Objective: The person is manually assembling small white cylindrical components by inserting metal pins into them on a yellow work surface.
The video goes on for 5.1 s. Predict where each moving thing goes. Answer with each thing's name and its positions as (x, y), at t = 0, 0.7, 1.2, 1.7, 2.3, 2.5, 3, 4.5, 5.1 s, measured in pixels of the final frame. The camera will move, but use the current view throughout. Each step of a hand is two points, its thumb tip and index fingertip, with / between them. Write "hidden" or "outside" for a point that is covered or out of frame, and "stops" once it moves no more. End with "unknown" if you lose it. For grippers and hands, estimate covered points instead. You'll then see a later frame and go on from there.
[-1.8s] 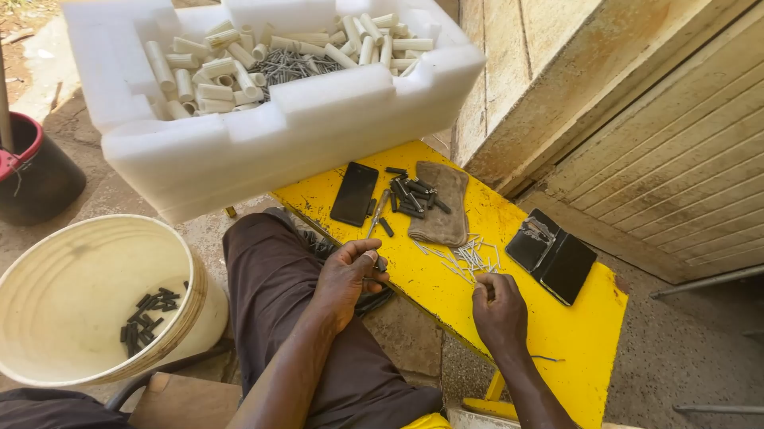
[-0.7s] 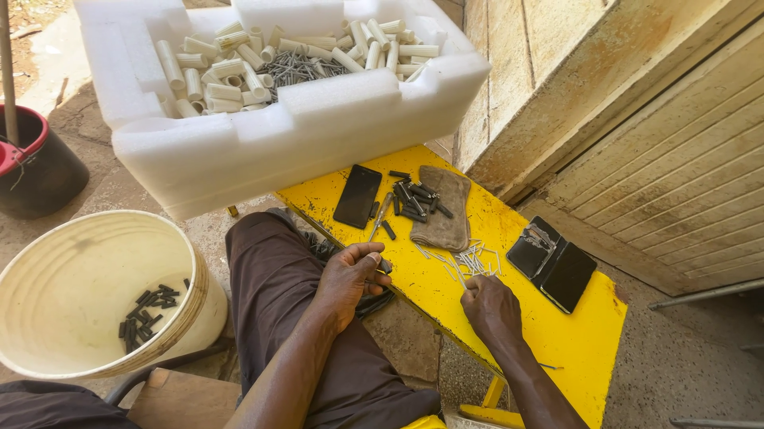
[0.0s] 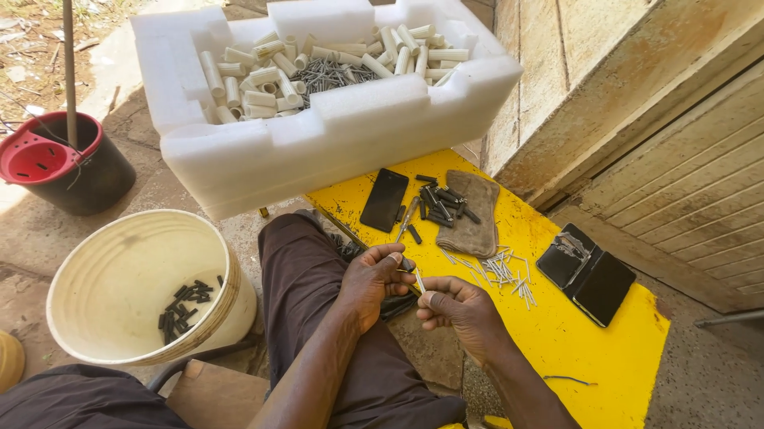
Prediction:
thin metal pin: (419, 281) (422, 277) (420, 270) (408, 267) hidden hidden hidden hidden hidden
right hand: (425, 296)/(420, 285) (438, 278)/(425, 274) (434, 274)/(430, 262) (415, 272)/(409, 259) (475, 285)/(473, 280) (472, 271)/(471, 264) (465, 263)/(468, 267) (432, 267)/(431, 268) (492, 286)/(490, 287)

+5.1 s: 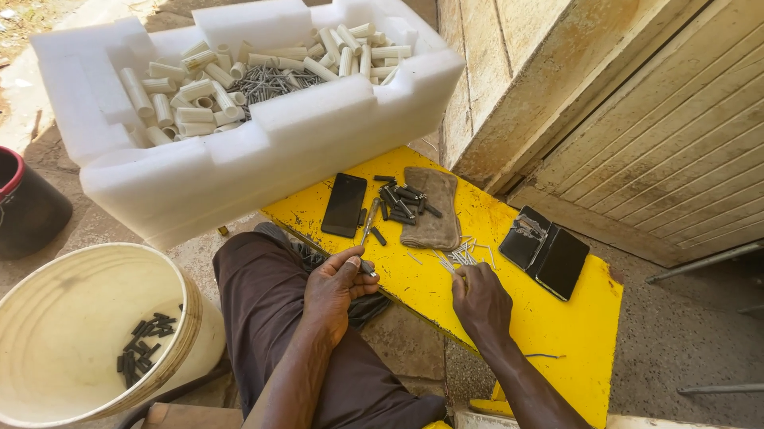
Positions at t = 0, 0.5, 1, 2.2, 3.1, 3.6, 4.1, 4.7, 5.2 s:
thin metal pin: hidden hidden (473, 257) (379, 282) (380, 288) (374, 284) (372, 277) hidden hidden
right hand: (459, 278)/(458, 278) (478, 267)/(477, 262) (477, 265)/(478, 263) (388, 292)/(389, 298) (387, 283)/(385, 284) (378, 291)/(373, 272) (375, 281)/(377, 274) (471, 268)/(469, 267) (462, 270)/(462, 272)

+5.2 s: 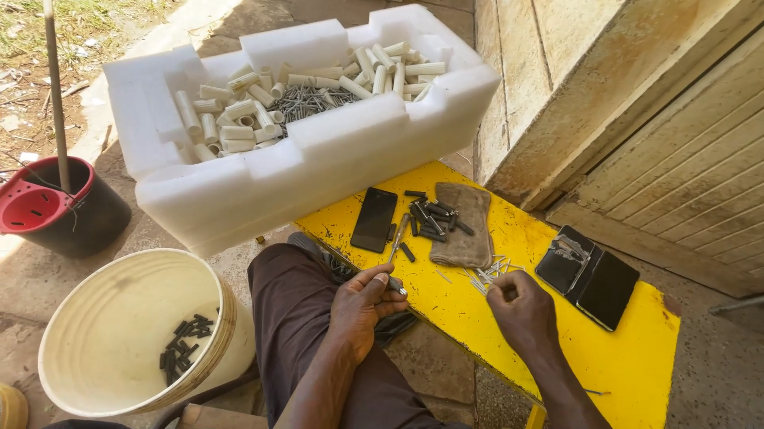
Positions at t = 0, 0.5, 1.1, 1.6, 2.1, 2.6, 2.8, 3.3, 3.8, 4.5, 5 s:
small black tube: (395, 285) (391, 282) (390, 281) (387, 279) stops
thin metal pin: (486, 276) (409, 290) (408, 293) (404, 292) (402, 293) (401, 289) (403, 288) (401, 283) (401, 279) (403, 284) (398, 285)
left hand: (383, 275)/(391, 263) (379, 273)/(389, 266) (378, 273)/(388, 263) (375, 272)/(382, 260) stops
right hand: (494, 291)/(494, 294) (422, 297)/(414, 292) (423, 301)/(415, 293) (418, 298)/(412, 292) (411, 305)/(406, 293) (415, 300)/(408, 293) (415, 297)/(409, 289) (413, 295)/(408, 282) (417, 289)/(413, 280) (415, 292)/(410, 285) (404, 301)/(400, 288)

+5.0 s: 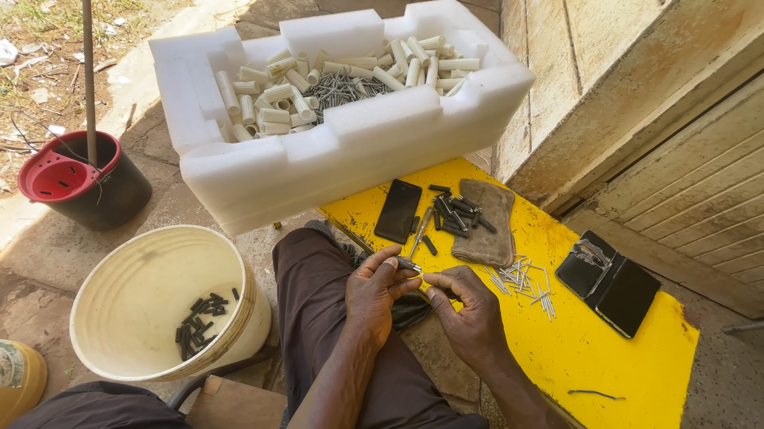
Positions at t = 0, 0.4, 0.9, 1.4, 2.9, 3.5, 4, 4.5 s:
small black tube: (407, 265) (409, 264) (413, 265) (418, 267) (411, 270) (416, 278) stops
left hand: (394, 258)/(401, 247) (396, 258)/(404, 252) (398, 261)/(406, 257) (402, 264)/(412, 260) (390, 256)/(403, 261) (404, 259)/(407, 266) (395, 255)/(404, 266) (405, 258)/(410, 268)
right hand: (428, 290)/(424, 277) (434, 281)/(430, 275) (441, 269)/(435, 267) (443, 268)/(437, 266) (429, 282)/(423, 276) (431, 293)/(425, 286) (428, 286)/(420, 286) (425, 294)/(420, 292)

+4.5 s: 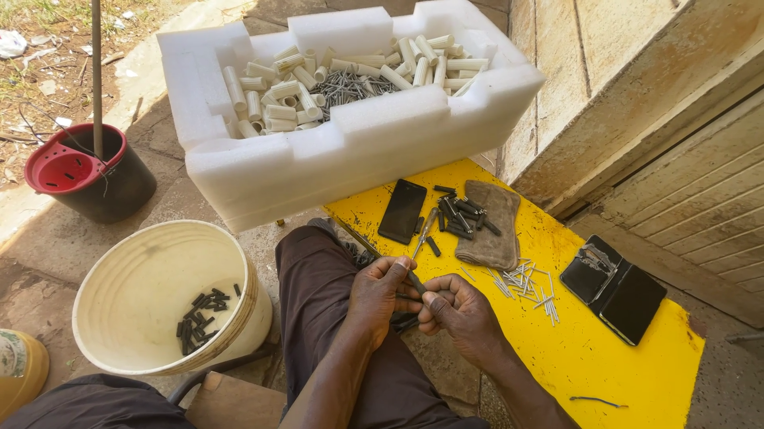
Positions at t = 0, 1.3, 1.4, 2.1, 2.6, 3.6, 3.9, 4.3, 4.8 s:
left hand: (408, 259)/(414, 269) (419, 275)/(415, 252) (425, 281)/(424, 257) (430, 288)/(430, 262) (418, 272)/(415, 262) (403, 265)/(401, 259) stops
right hand: (428, 296)/(422, 293) (441, 282)/(432, 275) (448, 271)/(439, 268) (434, 272)/(429, 279) (416, 319)/(427, 325) (429, 307)/(423, 292) (433, 305)/(424, 291) stops

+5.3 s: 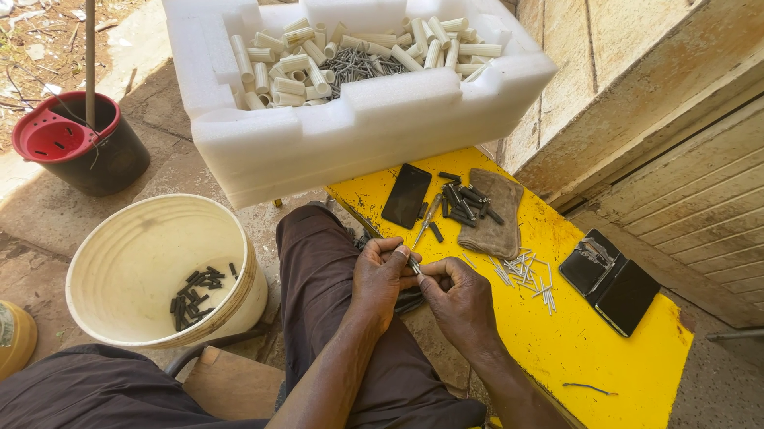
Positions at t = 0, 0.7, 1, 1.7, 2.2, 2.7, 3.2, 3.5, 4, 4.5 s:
small black tube: (412, 261) (414, 262) (416, 264) (416, 263) (419, 256) (418, 257) (418, 259) (420, 258) (442, 252) (490, 203)
left hand: (404, 247)/(401, 242) (408, 249)/(411, 240) (411, 250)/(413, 239) (411, 251)/(416, 237) (417, 258)/(420, 239) (420, 257)/(420, 240) (419, 260)/(420, 245) (421, 261)/(417, 242) (421, 255)/(411, 235) (420, 251)/(420, 234)
right hand: (422, 278)/(422, 277) (423, 275)/(416, 264) (420, 274)/(420, 266) (421, 275)/(422, 262) (424, 276)/(427, 247) (419, 285)/(419, 242) (415, 284)/(417, 247) (414, 286)/(420, 249) (430, 267)/(438, 237) (477, 217)/(500, 173)

